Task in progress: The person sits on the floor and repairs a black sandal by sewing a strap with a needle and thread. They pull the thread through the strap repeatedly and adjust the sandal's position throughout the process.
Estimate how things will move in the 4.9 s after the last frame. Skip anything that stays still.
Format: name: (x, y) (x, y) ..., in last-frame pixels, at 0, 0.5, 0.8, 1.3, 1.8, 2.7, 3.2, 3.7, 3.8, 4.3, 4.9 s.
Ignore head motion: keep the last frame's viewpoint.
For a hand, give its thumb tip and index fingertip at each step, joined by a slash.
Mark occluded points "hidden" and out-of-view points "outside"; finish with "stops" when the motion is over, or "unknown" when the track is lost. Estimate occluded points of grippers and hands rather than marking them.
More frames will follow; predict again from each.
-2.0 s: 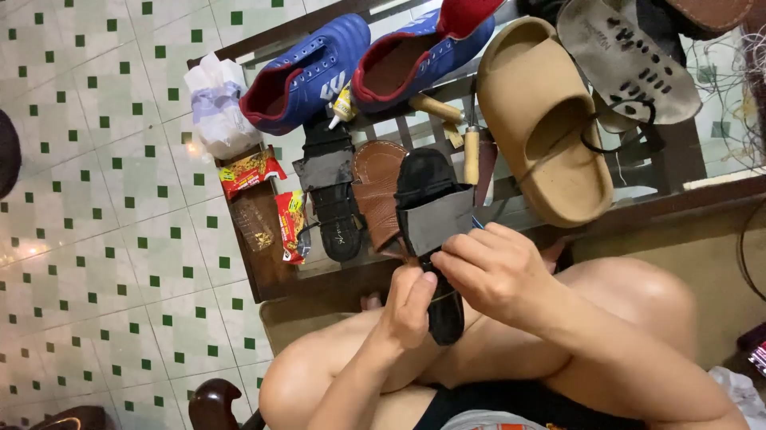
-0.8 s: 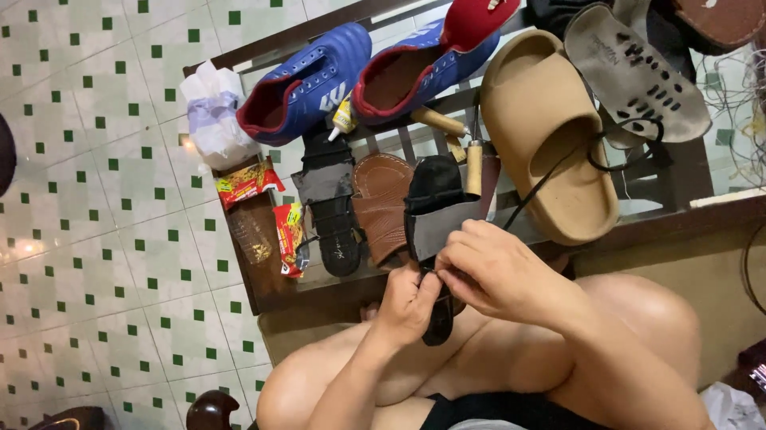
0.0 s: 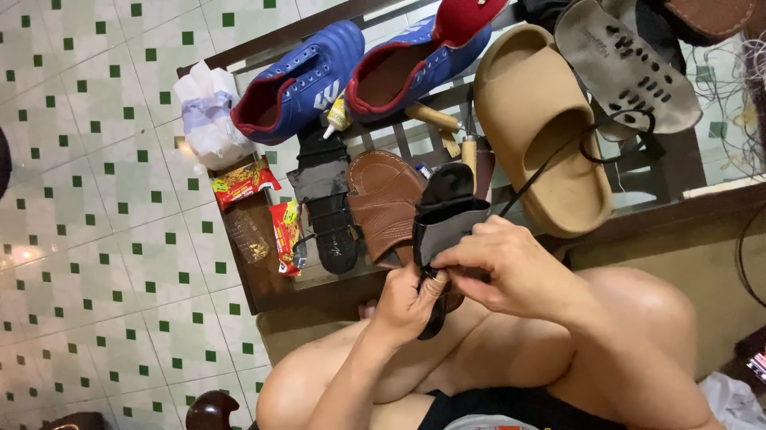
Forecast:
black sandal with grey band: (443, 242) (442, 245) (438, 243) (428, 243) (423, 240) (387, 227) (378, 221) (382, 227) (371, 227) (396, 236) (413, 241)
long black cord: (558, 155) (556, 153) (552, 158) (554, 163) (539, 168) (534, 222) (546, 219) (579, 244) (583, 264) (554, 170) (555, 170)
left hand: (443, 271)/(433, 284) (444, 275)/(449, 278) (432, 266)/(440, 279) (430, 265)/(430, 278) (422, 265)/(424, 253) (392, 256)/(387, 231) (385, 252)/(376, 236) (387, 257)/(373, 247) (378, 256)/(365, 249) (427, 255)/(419, 273) (436, 272)/(431, 287)
right hand: (453, 272)/(446, 272) (445, 267)/(465, 270) (435, 258)/(449, 268) (438, 268)/(436, 270) (477, 263)/(481, 256) (661, 200)/(660, 204) (677, 208)/(684, 188) (691, 292)/(688, 289) (628, 295)/(624, 296) (478, 233)/(476, 220) (423, 265)/(423, 261)

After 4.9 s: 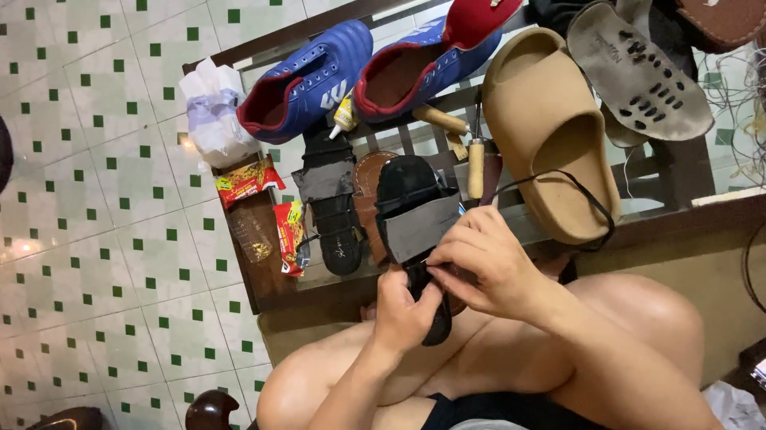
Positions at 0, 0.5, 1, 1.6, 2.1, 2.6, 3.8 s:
left hand: (441, 275)/(435, 289) (426, 284)/(429, 297) (428, 282)/(433, 294) (431, 286)/(439, 281) (433, 282)/(436, 289) (437, 281)/(442, 258) (440, 289)/(418, 254)
right hand: (428, 267)/(429, 264) (431, 270)/(433, 275) (451, 276)/(444, 275) (441, 269)/(438, 263) (438, 268)/(439, 263) (451, 262)/(448, 255) (447, 268)/(442, 261)

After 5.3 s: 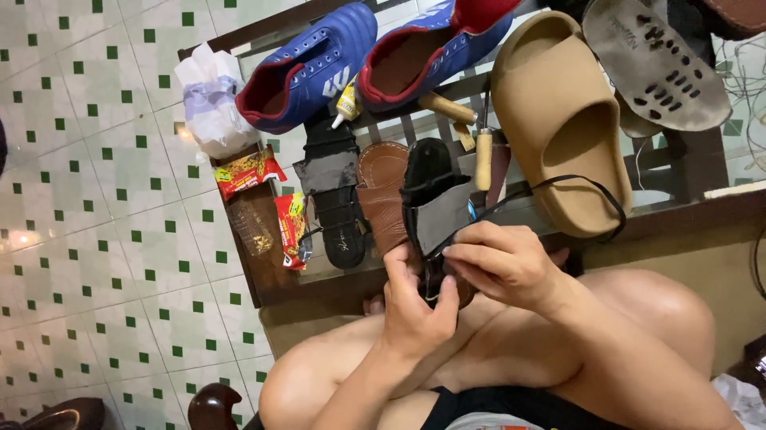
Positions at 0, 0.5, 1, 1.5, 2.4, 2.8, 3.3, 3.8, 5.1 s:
long black cord: (577, 177) (574, 176) (577, 175) (573, 176) (571, 178) (573, 179) (573, 177) (575, 178) (575, 193)
left hand: (448, 281)/(420, 245) (449, 280)/(422, 247) (429, 279)/(424, 258) (423, 272)/(421, 270) (441, 278)/(426, 263) (444, 278)/(431, 265) (441, 278)/(429, 263) (433, 277)/(420, 264) (443, 274)/(421, 260)
right hand: (455, 261)/(450, 252) (446, 267)/(445, 258) (446, 268)/(439, 263) (453, 260)/(444, 253) (453, 271)/(455, 264) (455, 270)/(454, 270) (456, 271)/(453, 267) (469, 252)/(463, 242) (511, 219)/(501, 222)

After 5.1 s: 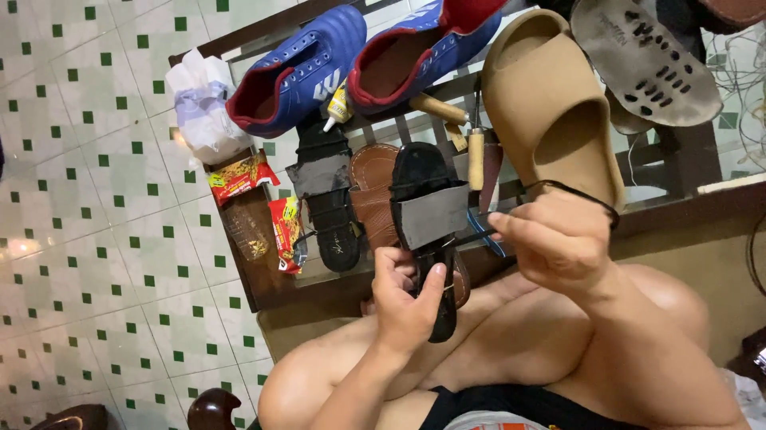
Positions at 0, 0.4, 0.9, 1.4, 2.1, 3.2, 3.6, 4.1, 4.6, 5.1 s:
long black cord: (570, 189) (572, 181) (569, 178) (570, 178) (573, 183) (568, 180) (573, 183) (574, 184) (569, 184) (483, 234)
left hand: (440, 272)/(417, 259) (439, 272)/(414, 259) (443, 274)/(420, 258) (432, 279)/(416, 258) (430, 269)/(416, 264) (438, 261)/(421, 258) (444, 256)/(422, 264) (455, 261)/(428, 259) (449, 256)/(427, 257) (442, 252)/(425, 243)
right hand: (506, 216)/(496, 219) (480, 256)/(467, 231) (454, 257)/(455, 252) (448, 277)/(448, 270) (454, 264)/(450, 261) (444, 271)/(446, 254) (451, 271)/(451, 262) (457, 270)/(446, 271) (454, 244)/(465, 249) (501, 198)/(497, 203)

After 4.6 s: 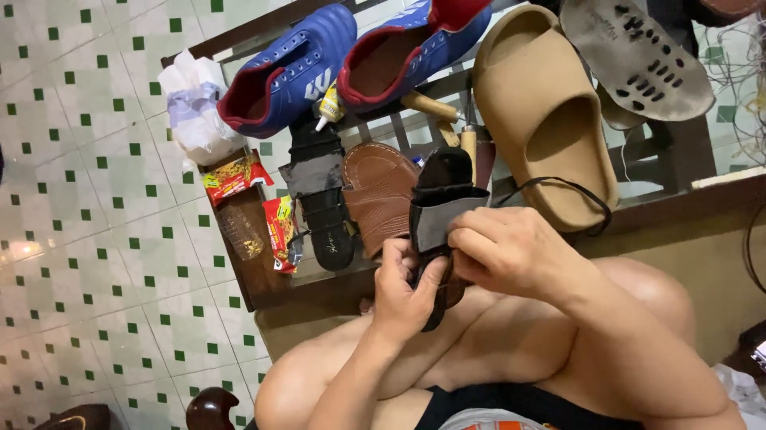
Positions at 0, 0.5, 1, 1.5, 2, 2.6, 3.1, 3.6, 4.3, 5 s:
black sandal with grey band: (438, 234) (429, 234) (410, 227) (356, 215) (393, 219) (414, 225) (409, 224) (410, 224) (405, 221) (402, 219)
long black cord: (563, 180) (478, 232) (524, 192) (581, 180) (545, 151) (579, 143) (581, 146) (583, 152) (582, 158) (585, 163)
left hand: (446, 254)/(424, 255) (439, 250)/(422, 241) (415, 249)/(395, 230) (363, 237)/(343, 225) (405, 244)/(383, 224) (436, 261)/(405, 224) (427, 262)/(393, 226) (427, 258)/(401, 234) (424, 254)/(399, 230) (422, 252)/(396, 231)
right hand: (449, 242)/(461, 246) (495, 195)/(491, 201) (611, 113)/(613, 141) outside/(759, 87) (588, 161)/(584, 130) (477, 211)/(466, 203) (452, 234)/(451, 221) (453, 228)/(445, 225) (454, 251)/(446, 252) (445, 262)/(435, 251)

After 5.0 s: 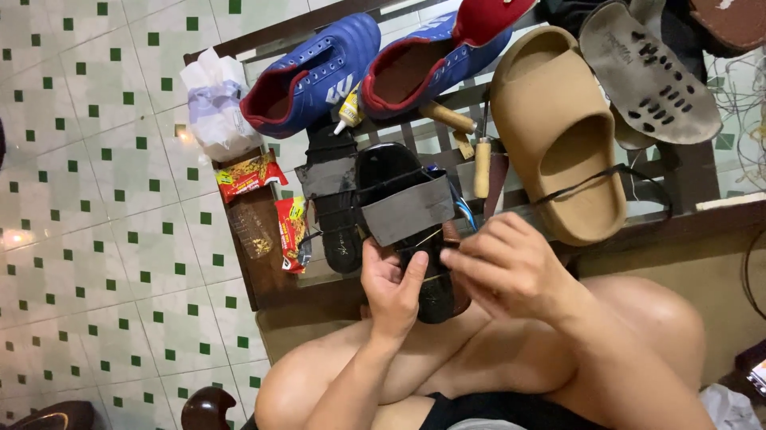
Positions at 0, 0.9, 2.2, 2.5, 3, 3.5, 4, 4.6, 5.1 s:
black sandal with grey band: (408, 227) (428, 234) (437, 242) (440, 243) (433, 245) (433, 247) (431, 246) stops
left hand: (427, 260)/(402, 238) (435, 263)/(416, 240) (449, 260)/(421, 253) (454, 260)/(432, 248) (445, 257)/(423, 244) (449, 259)/(430, 241) (434, 256)/(425, 241) (434, 255)/(425, 240) (423, 250)/(417, 237)
right hand: (452, 270)/(443, 258) (437, 247)/(452, 241) (458, 272)/(451, 269) (455, 243)/(468, 254) (456, 259)/(460, 257) (467, 222)/(466, 226) (472, 247)/(474, 246) (468, 254)/(437, 235) (475, 238)/(462, 232)

